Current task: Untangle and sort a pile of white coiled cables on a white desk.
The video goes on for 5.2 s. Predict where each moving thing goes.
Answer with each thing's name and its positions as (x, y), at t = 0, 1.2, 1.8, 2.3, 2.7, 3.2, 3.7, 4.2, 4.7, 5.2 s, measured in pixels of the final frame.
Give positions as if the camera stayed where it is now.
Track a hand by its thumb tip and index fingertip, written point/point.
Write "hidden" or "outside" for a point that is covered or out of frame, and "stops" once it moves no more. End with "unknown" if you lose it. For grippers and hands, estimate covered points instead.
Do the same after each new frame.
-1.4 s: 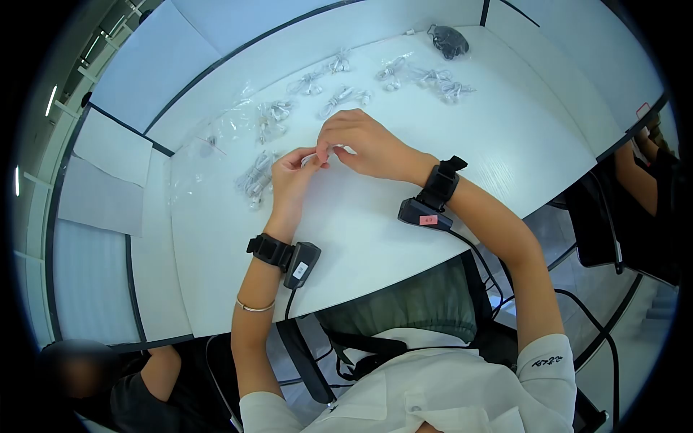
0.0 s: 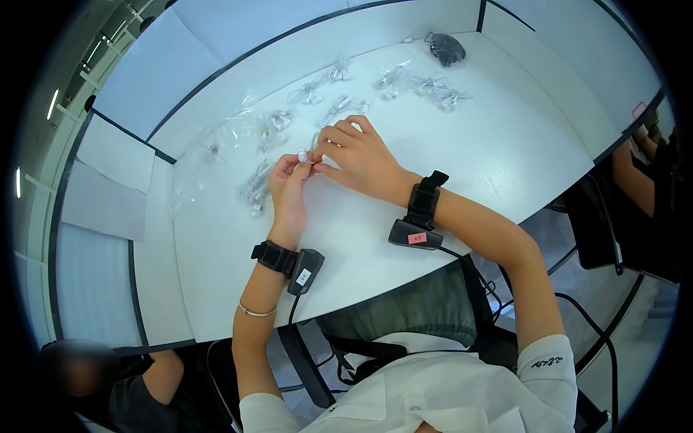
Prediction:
coiled white earphone cable: (307, 156) (314, 158) (317, 161) (323, 161) (319, 158) (316, 157) (316, 157) (318, 160) stops
left hand: (306, 160)/(308, 156) (317, 158)/(316, 159) (322, 162)/(321, 161) (318, 163)/(317, 157) (314, 160)/(315, 155) (313, 158)/(311, 154) (315, 157)/(314, 156) (315, 159)/(318, 159) (314, 161)/(317, 161) (315, 165)/(317, 163)

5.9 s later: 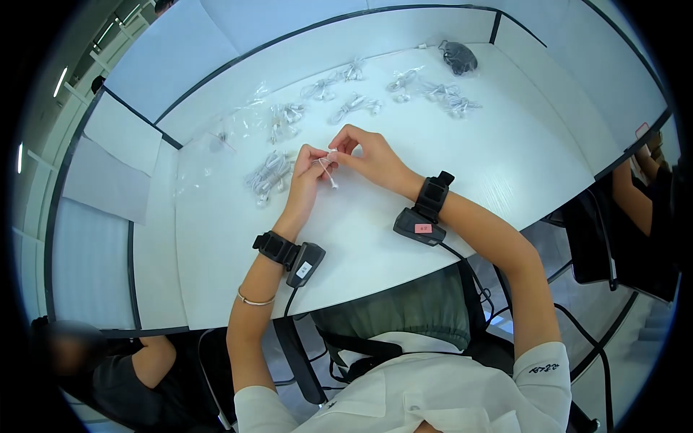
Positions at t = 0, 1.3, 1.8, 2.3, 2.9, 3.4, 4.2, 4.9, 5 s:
left hand: (326, 154)/(326, 156) (325, 152)/(327, 156) (327, 154)/(327, 157) (322, 154)/(323, 156) (325, 151)/(330, 147) (330, 152)/(335, 149) (329, 151)/(338, 148) (325, 154)/(335, 152) (324, 154)/(334, 153)

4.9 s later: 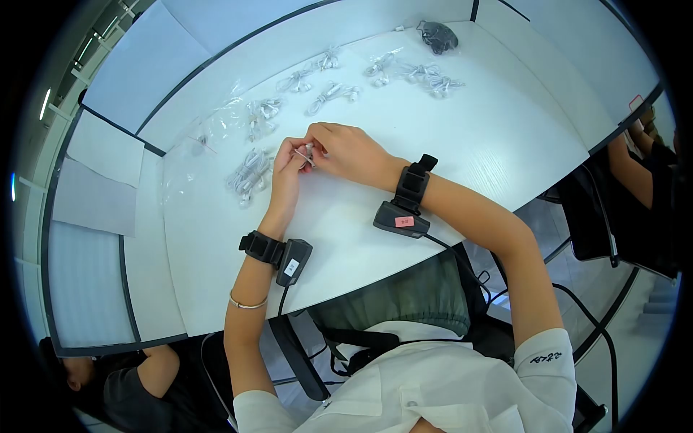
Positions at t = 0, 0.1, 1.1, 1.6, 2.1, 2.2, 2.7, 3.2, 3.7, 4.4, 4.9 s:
coiled white earphone cable: (307, 149) (307, 149) (310, 148) (311, 149) (308, 149) (309, 150) (309, 149) (311, 145) (303, 142) (301, 140) (297, 137)
left hand: (303, 146)/(313, 143) (302, 146)/(312, 144) (307, 144)/(315, 144) (306, 144)/(315, 144) (304, 142)/(310, 153) (305, 142)/(309, 154) (307, 143)/(312, 149) (303, 146)/(310, 138) (300, 144)/(303, 136) (295, 145)/(301, 135) (294, 140)/(294, 130)
right hand: (316, 152)/(317, 142) (315, 152)/(317, 143) (316, 148)/(318, 139) (317, 150)/(324, 142) (316, 151)/(323, 145) (316, 151)/(324, 146) (316, 150)/(321, 145) (322, 144)/(325, 138) (308, 148)/(324, 148) (304, 156)/(315, 158) (313, 144)/(318, 147)

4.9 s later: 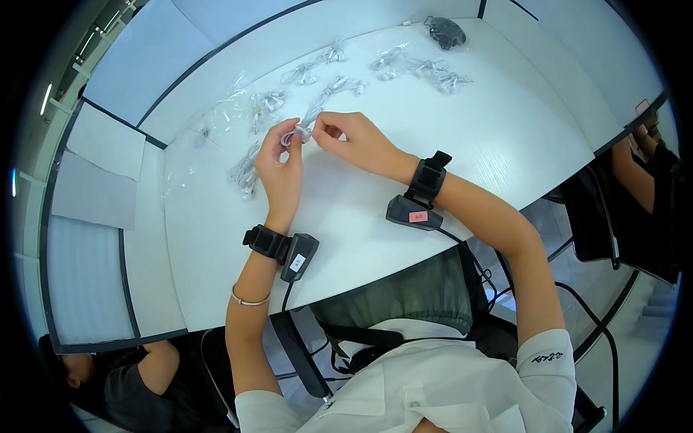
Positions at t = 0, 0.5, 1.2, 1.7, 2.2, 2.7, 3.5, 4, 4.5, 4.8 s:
coiled white earphone cable: (302, 130) (303, 131) (312, 131) (314, 133) (315, 132) (309, 133) (300, 133) (312, 135) (346, 158) (335, 152)
left hand: (298, 133)/(299, 122) (301, 135)/(295, 127) (306, 136)/(306, 133) (311, 137)/(309, 132) (310, 141)/(319, 133) (301, 138)/(308, 143) (295, 134)/(304, 137) (303, 138)/(316, 137) (342, 159)/(346, 167) (330, 150)/(339, 156)
right hand: (319, 137)/(323, 141) (325, 123)/(327, 122) (312, 127)/(320, 137) (317, 130)/(320, 139) (316, 132)/(316, 137) (314, 131)/(321, 136) (324, 127)/(325, 126) (326, 130)/(325, 126) (339, 138)/(328, 134) (335, 146)/(325, 145)

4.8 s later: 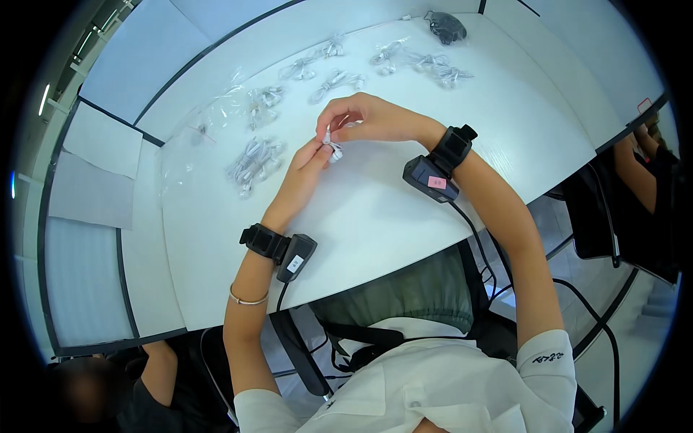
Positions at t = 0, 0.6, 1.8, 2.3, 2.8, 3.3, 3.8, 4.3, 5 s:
coiled white earphone cable: (334, 147) (325, 141) (311, 133) (315, 134) (311, 136) (307, 136) (307, 136) (306, 136) (320, 140)
left hand: (329, 146)/(338, 152) (321, 140)/(332, 138) (310, 137)/(315, 138) (315, 138)/(318, 139) (317, 143)/(328, 140) (314, 137)/(324, 133) (310, 135)/(324, 136) (309, 136)/(318, 135) (315, 140)/(320, 142)
right hand: (334, 141)/(324, 141) (329, 134)/(320, 132) (322, 136)/(325, 131) (321, 134)/(328, 128) (319, 140)/(321, 133) (315, 144)/(319, 140) (312, 140)/(315, 139) (311, 140)/(315, 135) (323, 129)/(313, 125)

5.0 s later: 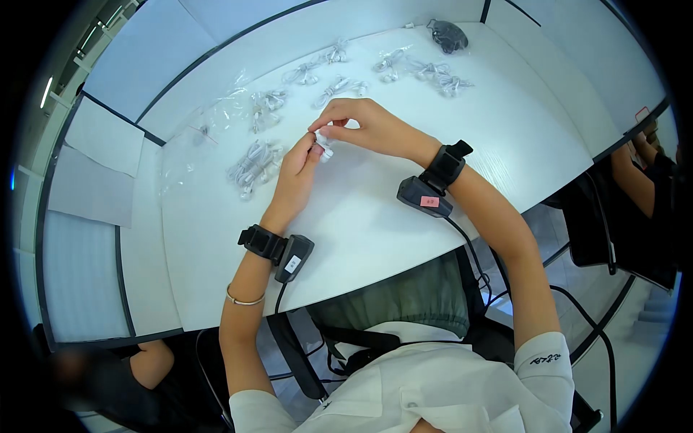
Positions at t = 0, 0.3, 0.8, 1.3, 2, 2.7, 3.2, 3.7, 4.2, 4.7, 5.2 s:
coiled white earphone cable: (323, 145) (322, 145) (320, 145) (312, 142) (312, 136) stops
left hand: (318, 145)/(322, 147) (317, 141)/(326, 142) (313, 143)/(320, 147) (309, 140)/(313, 142) (309, 138)/(312, 131) (306, 136)/(309, 129) (306, 135)/(306, 126) (307, 139)/(309, 127) (302, 134)/(302, 125) (306, 139)/(310, 130) (307, 137)/(312, 127)

